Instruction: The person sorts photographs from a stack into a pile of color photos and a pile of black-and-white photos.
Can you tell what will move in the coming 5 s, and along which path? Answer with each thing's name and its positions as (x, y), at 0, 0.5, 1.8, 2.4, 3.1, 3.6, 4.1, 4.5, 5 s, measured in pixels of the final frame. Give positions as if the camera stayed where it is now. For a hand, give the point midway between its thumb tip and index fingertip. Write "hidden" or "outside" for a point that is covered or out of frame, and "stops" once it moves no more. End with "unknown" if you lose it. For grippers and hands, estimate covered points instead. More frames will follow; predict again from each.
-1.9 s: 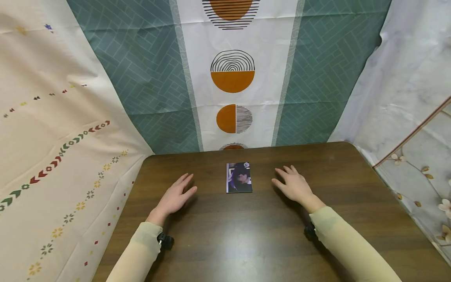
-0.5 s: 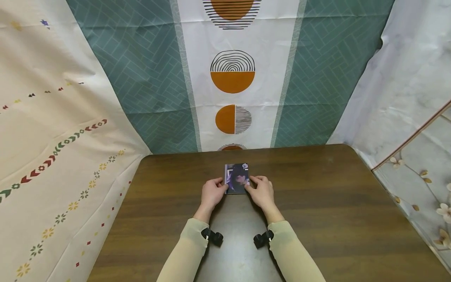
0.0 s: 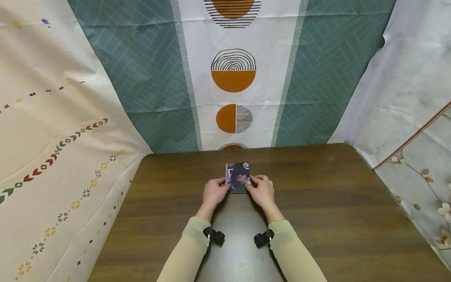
purple color portrait photo: (237, 178) (238, 177) (208, 194) (194, 205) stops
left hand: (226, 181) (226, 180) (195, 194) (181, 206) (181, 209) (180, 209) (180, 210) (183, 203) (214, 189)
right hand: (247, 180) (246, 180) (217, 192) (202, 203) (202, 207) (202, 210) (202, 208) (211, 198) (238, 182)

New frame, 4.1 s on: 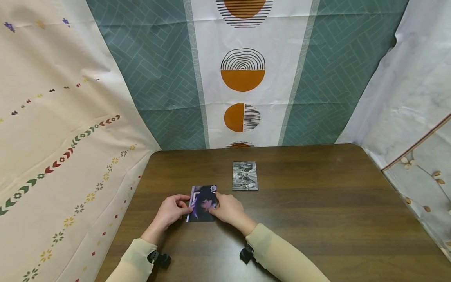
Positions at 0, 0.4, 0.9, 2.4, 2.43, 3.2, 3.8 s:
left hand: (188, 205) (191, 199) (221, 186) (234, 178) stops
right hand: (210, 204) (218, 195) (245, 180) (253, 178) (253, 178) (254, 174) (254, 175)

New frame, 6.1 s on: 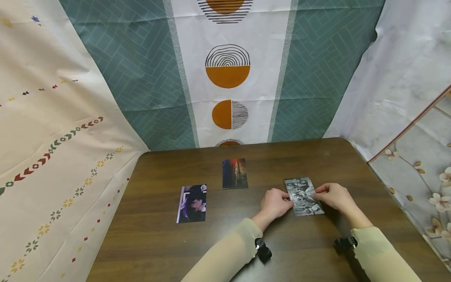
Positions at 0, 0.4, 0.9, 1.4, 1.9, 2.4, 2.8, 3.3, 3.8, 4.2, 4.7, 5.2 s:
left hand: (291, 200) (292, 200) (290, 199) (289, 198) (270, 190) (241, 182) (223, 178) stops
right hand: (313, 195) (314, 196) (314, 195) (313, 191) (290, 184) (259, 179) (244, 177) (243, 172) stops

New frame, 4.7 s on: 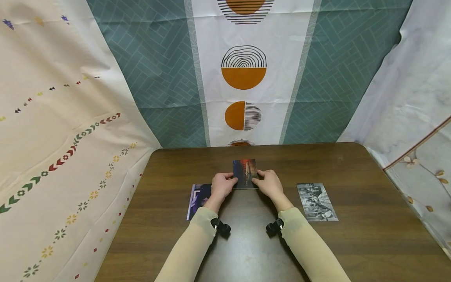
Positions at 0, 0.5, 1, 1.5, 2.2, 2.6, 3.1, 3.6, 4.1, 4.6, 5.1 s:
red and blue sunset photo: (245, 174) (244, 173) (244, 171) (242, 172) (217, 187) (206, 194) (201, 199) stops
left hand: (234, 176) (232, 176) (232, 173) (228, 174) (205, 187) (194, 193) (188, 199) stops
right hand: (254, 175) (253, 174) (253, 172) (250, 173) (227, 184) (216, 192) (210, 197) (210, 199) stops

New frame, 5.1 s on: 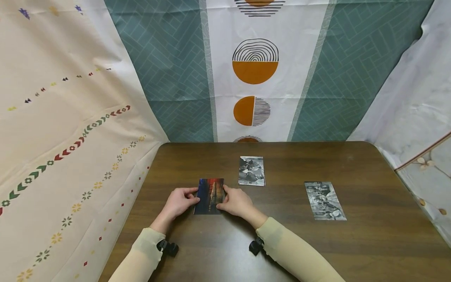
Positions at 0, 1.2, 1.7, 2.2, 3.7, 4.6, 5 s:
left hand: (196, 195) (198, 189) (219, 181) (240, 176) (241, 172) (241, 173) (244, 175)
right hand: (217, 196) (221, 195) (242, 185) (262, 174) (260, 173) (262, 171) (266, 173)

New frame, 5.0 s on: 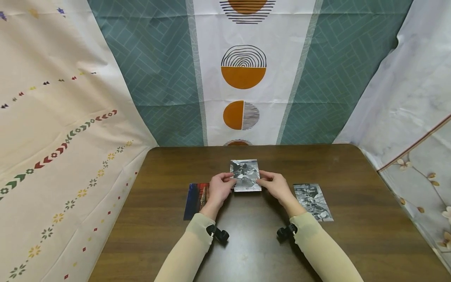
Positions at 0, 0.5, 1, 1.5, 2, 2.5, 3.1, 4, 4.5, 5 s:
black-and-white photo of figures: (246, 175) (262, 181) (285, 189) (302, 196) (313, 202) stops
left hand: (234, 178) (249, 183) (271, 192) (289, 201) (300, 208) (303, 212) (301, 212) (301, 212) (300, 205) (286, 194)
right hand: (256, 176) (271, 182) (294, 188) (313, 196) (324, 201) (325, 202) (324, 202) (323, 201) (324, 201) (310, 189)

